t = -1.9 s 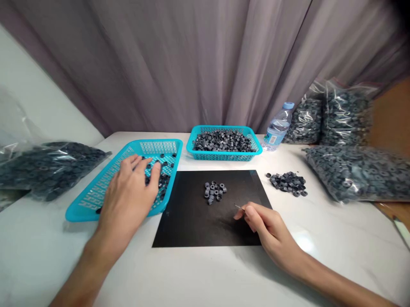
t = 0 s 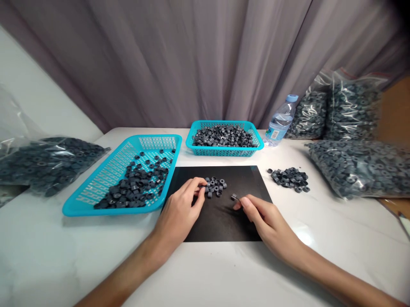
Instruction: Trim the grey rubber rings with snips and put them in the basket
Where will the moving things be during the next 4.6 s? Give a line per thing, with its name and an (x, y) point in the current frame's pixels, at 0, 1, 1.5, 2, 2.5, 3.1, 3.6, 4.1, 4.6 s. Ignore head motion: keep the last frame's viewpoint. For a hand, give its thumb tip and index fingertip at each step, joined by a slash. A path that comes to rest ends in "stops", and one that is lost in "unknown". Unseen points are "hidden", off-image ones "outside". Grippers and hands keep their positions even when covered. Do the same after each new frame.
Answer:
small metal snips: (241, 201) (252, 188) (253, 188) (254, 189) (253, 192) (251, 190) (251, 192) (249, 196) (248, 199)
grey rubber ring: (206, 189) (224, 196) (225, 199) (229, 201) (229, 200) (223, 198) hidden hidden hidden
grey rubber ring: (234, 197) hidden hidden hidden hidden hidden hidden (235, 202) (234, 205)
left hand: (202, 191)/(208, 187) (223, 191)/(231, 191) (224, 193)/(235, 195) (227, 200)/(237, 194) (230, 203)/(231, 197) (220, 199)/(224, 195) (159, 162)/(166, 161) (238, 216)/(231, 201) (230, 210)/(233, 210)
right hand: (243, 200)/(238, 214) (243, 192)/(241, 191) (245, 190)/(242, 188) (245, 191)/(244, 194) (245, 195)/(245, 193) (245, 195)/(244, 194) (245, 194)/(243, 196) (238, 199)/(237, 204) (237, 204)/(237, 210)

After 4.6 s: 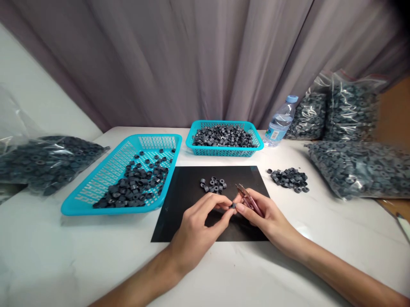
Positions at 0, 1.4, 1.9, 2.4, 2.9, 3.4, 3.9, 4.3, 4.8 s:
grey rubber ring: (234, 206) (229, 202) (224, 200) hidden hidden hidden hidden hidden hidden
grey rubber ring: hidden hidden hidden hidden hidden hidden hidden (204, 186) (220, 195)
left hand: (230, 210)/(233, 210) (224, 196)/(233, 199) (222, 204)/(227, 196) (188, 183)/(195, 174) (192, 190)/(207, 182) (198, 189)/(207, 185) (201, 187)/(206, 184) (200, 186)/(205, 185) (217, 196)/(218, 192)
right hand: (237, 204)/(236, 210) (245, 195)/(241, 203) (243, 196)/(240, 202) (242, 197)/(236, 202) (241, 199)/(237, 205) (241, 201)/(242, 211) (240, 201)/(238, 210) (241, 202)/(235, 209) (237, 204)/(237, 209)

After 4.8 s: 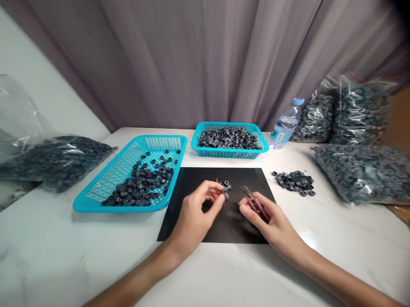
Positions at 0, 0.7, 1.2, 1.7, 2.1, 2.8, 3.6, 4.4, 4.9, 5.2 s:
grey rubber ring: (225, 195) (231, 201) (233, 206) (235, 208) (237, 210) (237, 210) (240, 211) hidden hidden hidden
left hand: (222, 196)/(223, 192) (238, 207)/(231, 201) (236, 212)/(235, 205) (238, 214)/(237, 207) (241, 218)/(241, 208) (239, 211)/(239, 204) (241, 216)/(244, 212) (211, 191)/(215, 182) (240, 213)/(243, 205) (237, 211)/(241, 199)
right hand: (242, 205)/(241, 210) (241, 208)/(240, 209) (249, 201)/(243, 204) (249, 203)/(245, 204) (244, 210)/(245, 211) (247, 201)/(251, 214) (244, 205)/(252, 222) (247, 203)/(253, 219) (250, 205)/(246, 215) (258, 206)/(246, 192)

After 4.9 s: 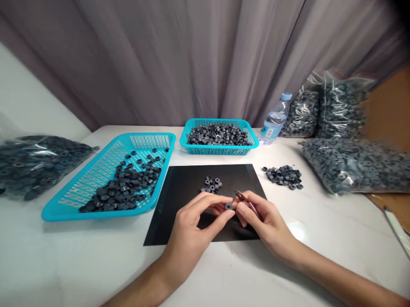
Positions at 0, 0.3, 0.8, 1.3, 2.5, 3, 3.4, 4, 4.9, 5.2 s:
right hand: (240, 204)/(237, 214) (248, 205)/(236, 191) (247, 211)/(239, 193) (246, 212)/(238, 193) (246, 212)/(238, 191) (249, 212)/(241, 190) (249, 214)/(240, 192) (248, 214)/(238, 194) (250, 214)/(242, 193) (248, 216)/(241, 191)

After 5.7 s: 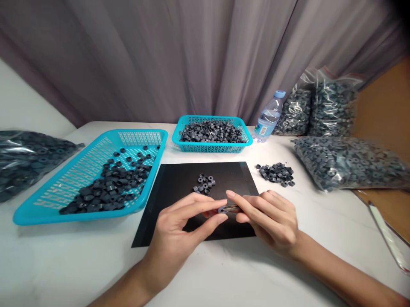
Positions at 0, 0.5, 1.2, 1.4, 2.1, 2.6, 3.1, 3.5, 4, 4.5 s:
small metal snips: (235, 209) (236, 209) (234, 211) (235, 211) (234, 213) (233, 213) (234, 212) (235, 211) (238, 203) (230, 187)
left hand: (222, 219)/(229, 205) (224, 219)/(230, 205) (221, 215)/(228, 210) (222, 215)/(228, 210) (220, 216)/(228, 212) (222, 216)/(229, 210) (221, 216)/(229, 212) (223, 217)/(228, 214) (221, 214)/(226, 209) (131, 161)/(129, 163)
right hand: (241, 214)/(232, 189) (241, 213)/(233, 189) (239, 216)/(232, 191) (239, 215)/(231, 192) (239, 218)/(231, 195) (238, 217)/(230, 194) (238, 216)/(231, 195) (240, 216)/(233, 194) (243, 207)/(235, 184) (235, 192)/(229, 178)

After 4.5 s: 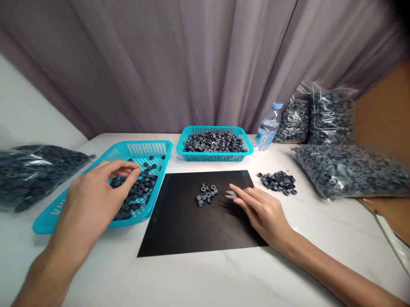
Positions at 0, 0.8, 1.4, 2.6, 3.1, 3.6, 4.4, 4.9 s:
small metal snips: (233, 195) (231, 196) (231, 197) (232, 198) (232, 198) (251, 211) (251, 223) (251, 221)
grey rubber ring: hidden hidden hidden (212, 209) (214, 211) (219, 216) (225, 223) (226, 220)
left hand: (141, 171)/(139, 173) (202, 192)/(204, 181) (199, 186)/(202, 185) (201, 193)/(210, 206) (213, 204)/(213, 214) (219, 206)/(218, 220) (228, 229)/(223, 219) (227, 225)/(230, 219)
right hand: (238, 201)/(232, 187) (235, 201)/(229, 192) (235, 202)/(229, 194) (237, 202)/(230, 193) (237, 202)/(230, 193) (255, 213)/(239, 199) (234, 227)/(228, 225) (233, 228)/(234, 226)

